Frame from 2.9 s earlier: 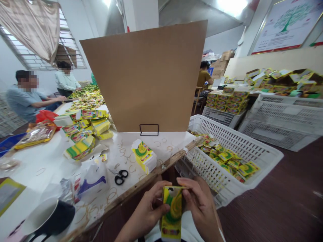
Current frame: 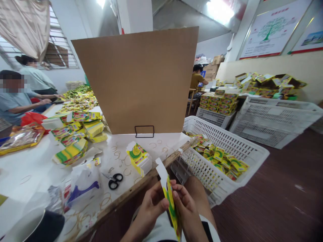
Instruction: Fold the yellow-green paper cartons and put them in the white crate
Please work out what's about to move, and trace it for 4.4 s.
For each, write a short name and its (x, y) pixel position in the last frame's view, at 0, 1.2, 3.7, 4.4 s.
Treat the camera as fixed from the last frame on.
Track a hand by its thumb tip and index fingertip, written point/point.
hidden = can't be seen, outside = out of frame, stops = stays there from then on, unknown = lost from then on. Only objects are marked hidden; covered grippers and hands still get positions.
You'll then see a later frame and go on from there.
yellow-green paper carton: (169, 198) (168, 207) hidden hidden
yellow-green paper carton: (137, 154) (137, 154) (138, 153) (167, 192)
left hand: (169, 202)/(174, 182) (169, 212)/(166, 188) (139, 164)/(143, 163) (157, 185)/(160, 170)
right hand: (174, 191)/(171, 189) (175, 195)/(171, 194) (181, 184)/(179, 184) (175, 191)/(173, 186)

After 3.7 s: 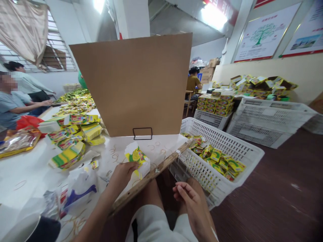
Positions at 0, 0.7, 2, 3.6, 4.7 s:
yellow-green paper carton: (135, 156) (163, 194) (170, 212) (188, 170) hidden
left hand: (137, 167)/(141, 165) (154, 187)/(158, 173) (170, 216)/(166, 193) (155, 186)/(154, 170) (127, 167)/(134, 163)
right hand: (179, 186)/(176, 186) (173, 193)/(171, 188) (176, 194)/(173, 202) (195, 180)/(199, 175) (173, 190)/(170, 190)

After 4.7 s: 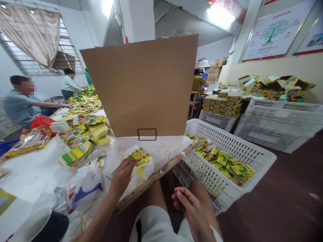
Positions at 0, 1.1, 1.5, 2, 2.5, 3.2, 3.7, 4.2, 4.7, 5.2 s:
yellow-green paper carton: (139, 157) (167, 200) (167, 196) (171, 209) (176, 216) (175, 210) (174, 209) (242, 141) hidden hidden
yellow-green paper carton: hidden (141, 157) (141, 157) (141, 157) (141, 157) (141, 157) (141, 157) (140, 158) (148, 166) (157, 179)
left hand: (132, 166)/(139, 163) (163, 205)/(169, 187) (164, 191)/(168, 185) (170, 209)/(166, 187) (173, 213)/(166, 181) (172, 206)/(172, 188) (172, 204)/(170, 187) (141, 169)/(146, 163) (145, 181)/(154, 176) (148, 184)/(149, 173)
right hand: (177, 192)/(175, 191) (172, 199)/(170, 195) (171, 199)/(171, 203) (177, 199)/(173, 192) (182, 194)/(180, 181) (176, 200)/(175, 187) (176, 196)/(172, 186) (195, 184)/(196, 181) (177, 183)/(171, 184) (165, 183)/(165, 178)

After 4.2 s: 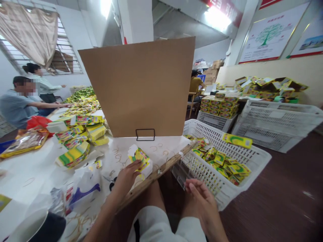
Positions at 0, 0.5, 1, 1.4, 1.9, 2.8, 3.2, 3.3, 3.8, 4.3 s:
yellow-green paper carton: (138, 158) (146, 165) (155, 178) (156, 182) (157, 180) (159, 186) (160, 186) (161, 188) (160, 189) (165, 192)
left hand: (139, 169)/(144, 162) (143, 180)/(152, 175) (146, 183)/(147, 172) (152, 184)/(157, 179) (152, 180)/(155, 187) (154, 183)/(162, 179) (154, 185)/(163, 179) (154, 188)/(164, 181) (160, 187)/(164, 183) unknown
right hand: (192, 183)/(193, 180) (175, 182)/(168, 183) (163, 181)/(163, 177) (164, 186)/(164, 181) (166, 185)/(166, 181) (169, 192)/(167, 188) (169, 197)/(166, 197) (168, 198)/(165, 200) (166, 198)/(163, 196) (171, 198)/(171, 182)

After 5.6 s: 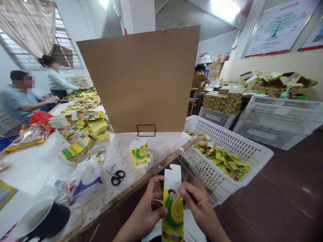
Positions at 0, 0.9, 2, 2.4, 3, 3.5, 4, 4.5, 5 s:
yellow-green paper carton: (173, 210) (171, 208) (170, 210) (176, 187) hidden hidden hidden hidden hidden
yellow-green paper carton: (140, 154) (140, 154) (140, 154) (140, 154) (155, 163) (165, 190) (166, 189) (168, 198) (171, 206)
left hand: (172, 212)/(166, 182) (172, 204)/(170, 182) (168, 199)/(171, 180) (167, 186)/(164, 170) (149, 178)/(158, 170) (160, 187)/(168, 176) (166, 183)/(169, 181) (168, 199)/(167, 184) (173, 206)/(166, 173)
right hand: (180, 189)/(179, 200) (171, 194)/(171, 182) (177, 188)/(173, 183) (189, 179)/(191, 177) (181, 182)/(175, 180) (173, 191)/(171, 188) (171, 190)/(170, 193) (177, 192)/(174, 178) (180, 188)/(176, 176)

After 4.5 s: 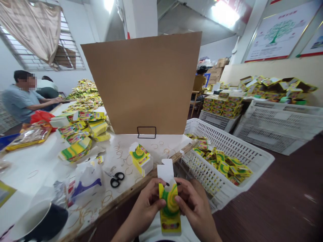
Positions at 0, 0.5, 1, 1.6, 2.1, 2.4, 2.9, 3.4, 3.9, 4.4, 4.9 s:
yellow-green paper carton: (169, 202) (172, 210) (172, 205) (170, 205) (216, 140) hidden hidden hidden hidden hidden hidden
yellow-green paper carton: (139, 154) (139, 154) (139, 154) (139, 154) (140, 155) (141, 155) (171, 180) (165, 189) (170, 186) (173, 210) (171, 204)
left hand: (169, 203)/(167, 187) (174, 210)/(166, 175) (172, 204)/(174, 184) (171, 200)/(170, 181) (147, 166)/(146, 155) (142, 166)/(145, 164) (170, 211)/(179, 205) (164, 188)/(171, 179) (167, 186)/(160, 171) (173, 212)/(168, 191) (171, 201)/(171, 184)
right hand: (177, 196)/(174, 181) (181, 191)/(177, 179) (174, 195)/(173, 185) (177, 192)/(174, 184) (196, 181)/(198, 175) (181, 186)/(178, 185) (183, 186)/(180, 183) (172, 193)/(170, 193) (173, 192)/(175, 189) (178, 192)/(176, 201) (183, 192)/(174, 186)

